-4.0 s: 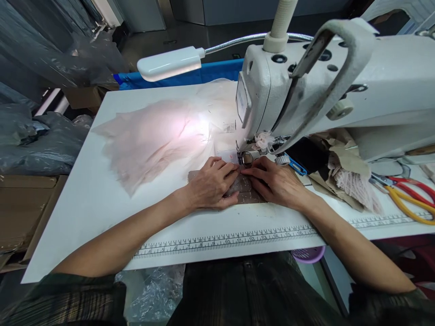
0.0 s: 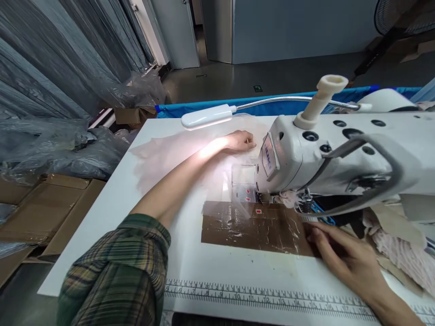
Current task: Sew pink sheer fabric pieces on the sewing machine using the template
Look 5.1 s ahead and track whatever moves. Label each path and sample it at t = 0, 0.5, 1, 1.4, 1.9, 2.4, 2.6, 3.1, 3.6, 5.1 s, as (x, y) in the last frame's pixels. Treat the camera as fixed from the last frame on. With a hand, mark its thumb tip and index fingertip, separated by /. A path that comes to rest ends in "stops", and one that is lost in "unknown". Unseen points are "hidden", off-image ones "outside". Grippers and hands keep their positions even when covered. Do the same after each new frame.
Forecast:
brown taped cardboard template: (257, 227) (258, 229) (257, 231) (260, 232) (260, 233) (267, 233) (265, 234) (277, 237) (277, 237) (267, 226)
pink sheer fabric piece: hidden hidden hidden (167, 176) (177, 180) (232, 250) (235, 249) (244, 257) (250, 254) (243, 236)
right hand: (316, 238)/(307, 222) (314, 237)/(303, 223) (316, 245)/(304, 232) (316, 251)/(305, 234) (316, 249)/(307, 236) (317, 247)/(306, 235) (308, 259)/(297, 240) (265, 317)/(260, 305) (291, 298)/(280, 301) (279, 226)/(268, 213)

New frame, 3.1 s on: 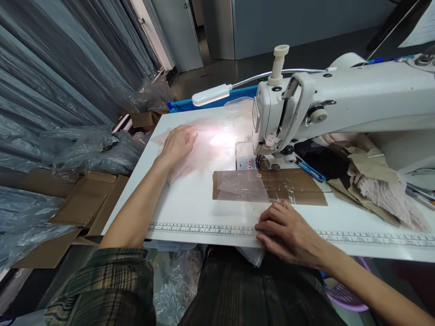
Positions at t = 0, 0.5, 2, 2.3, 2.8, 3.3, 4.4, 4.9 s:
pink sheer fabric piece: (245, 205) (250, 203) (245, 193) (244, 194) (245, 191) (242, 199) (253, 181) (253, 181)
left hand: (193, 137)/(197, 133) (239, 174)/(239, 175) (229, 170)/(238, 170) (245, 184)/(254, 185) (252, 173)/(256, 176) (244, 176)/(238, 179) (258, 201)/(254, 193) (254, 194)/(253, 194)
right hand: (260, 238)/(257, 233) (277, 218)/(269, 222) (273, 181)/(264, 173) (266, 194)/(258, 193) (257, 187)/(255, 183) (247, 198)/(252, 204) (270, 185)/(251, 173) (267, 181)/(255, 174)

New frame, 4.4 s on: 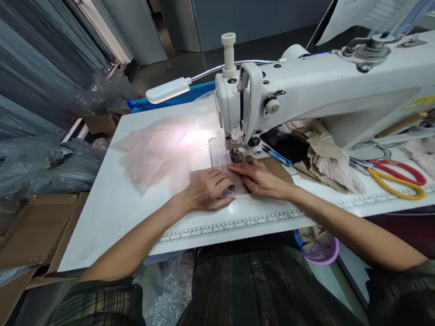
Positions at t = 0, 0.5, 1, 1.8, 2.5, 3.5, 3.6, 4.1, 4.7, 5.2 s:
left hand: (236, 195)/(231, 188) (231, 190)/(230, 190) (232, 195)/(232, 191) (232, 195)/(233, 188) (230, 195)/(228, 191) (232, 199)/(232, 193) (232, 198)/(232, 193) (232, 198)/(232, 192) (232, 198)/(235, 191) (232, 202)/(231, 173)
right hand: (245, 178)/(226, 168) (242, 174)/(231, 169) (248, 172)/(234, 169) (247, 201)/(232, 203) (245, 177)/(233, 168) (247, 180)/(231, 173) (248, 179)/(232, 173) (250, 185)/(233, 184) stops

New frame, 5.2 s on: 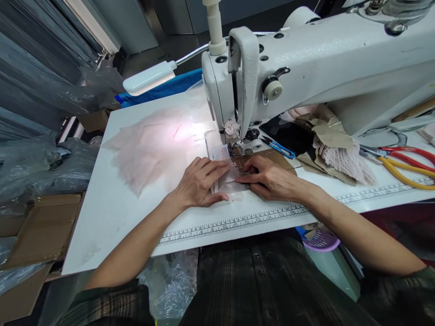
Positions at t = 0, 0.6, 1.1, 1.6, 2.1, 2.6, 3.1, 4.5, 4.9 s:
pink sheer fabric piece: (228, 176) (228, 176) (229, 175) (225, 171) (224, 171) (224, 171) (224, 172) (227, 171) (225, 165)
left hand: (231, 203)/(229, 170) (232, 197)/(229, 172) (232, 174)/(230, 164) (228, 169)/(227, 154) (226, 169)/(227, 155) (227, 170)/(227, 155) (227, 171)/(227, 154) (228, 176)/(228, 166) (230, 171)/(227, 161)
right hand: (251, 183)/(234, 183) (251, 184)/(235, 183) (249, 187)/(234, 182) (246, 180)/(231, 171) (246, 179)/(229, 168) (246, 180)/(228, 168) (245, 179)/(228, 169) (241, 174)/(230, 163) (248, 166)/(238, 153)

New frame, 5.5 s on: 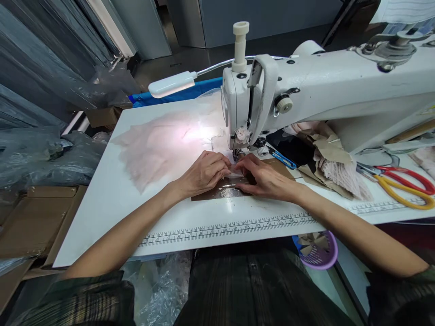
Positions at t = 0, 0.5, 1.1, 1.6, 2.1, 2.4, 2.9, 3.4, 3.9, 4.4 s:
left hand: (230, 172)/(227, 174) (228, 171)/(230, 171) (235, 182)/(236, 182) (232, 178)/(233, 179) (235, 188)/(236, 185) (236, 186)/(236, 185) (236, 190)/(237, 184) (234, 187)/(235, 179) (234, 186)/(234, 174) (231, 182)/(233, 168)
right hand: (240, 185)/(236, 175) (245, 180)/(237, 176) (249, 189)/(234, 188) (251, 187)/(235, 186) (252, 189)/(236, 188) (250, 178)/(235, 171) (250, 179)/(236, 176) (247, 176)/(235, 170) (246, 175)/(235, 167) (246, 174)/(235, 166)

